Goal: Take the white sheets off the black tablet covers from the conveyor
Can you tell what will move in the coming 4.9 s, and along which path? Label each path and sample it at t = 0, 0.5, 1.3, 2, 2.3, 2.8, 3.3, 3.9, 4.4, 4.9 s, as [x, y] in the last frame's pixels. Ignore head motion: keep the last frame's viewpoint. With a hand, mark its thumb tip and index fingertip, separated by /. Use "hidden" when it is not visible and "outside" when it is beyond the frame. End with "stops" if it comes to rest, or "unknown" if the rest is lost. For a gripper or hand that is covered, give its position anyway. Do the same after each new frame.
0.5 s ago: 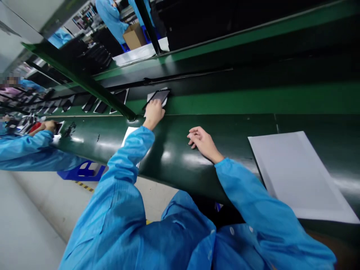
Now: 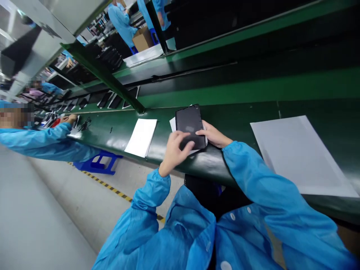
black tablet cover: [190, 128] [193, 137] [184, 129] [187, 122] [200, 115] [210, 108] [212, 106] [217, 105] [217, 107] [209, 111]
white sleeve sheet: [184, 132] [193, 147] [184, 129] [186, 123] [180, 121] [181, 125] [186, 126] [172, 121] [170, 122] [167, 121]
left hand: [189, 141]/[188, 134] [175, 134]/[174, 128] [159, 126]/[160, 124] [169, 131]/[163, 121] [168, 130]/[163, 121] [167, 130]/[169, 123] [202, 137]/[204, 134] [185, 120]/[185, 124] [181, 121]/[181, 123] [176, 117]/[176, 121]
right hand: [195, 134]/[193, 125] [198, 136]/[193, 131] [198, 133]/[199, 126] [199, 127]/[201, 123] [216, 112]/[217, 113] [232, 103]/[228, 108] [235, 102]/[231, 107] [240, 102]/[233, 108] [238, 103]/[233, 109] [228, 108]/[224, 113]

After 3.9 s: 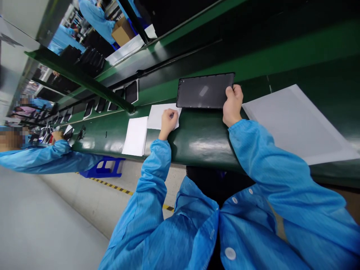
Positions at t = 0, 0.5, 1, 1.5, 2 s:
black tablet cover: [205, 92] [205, 93] [198, 100] [187, 111] [190, 113]
white sleeve sheet: [164, 116] [161, 117] [158, 117] [161, 109] [176, 110]
left hand: [176, 113]/[177, 116] [172, 115]/[173, 116] [166, 111]/[167, 115] [169, 109]/[170, 113] [185, 109]/[185, 114]
right hand: [227, 84]/[222, 92] [225, 85]/[221, 93] [215, 92]/[213, 98] [191, 108]/[196, 109] [183, 122]/[185, 118]

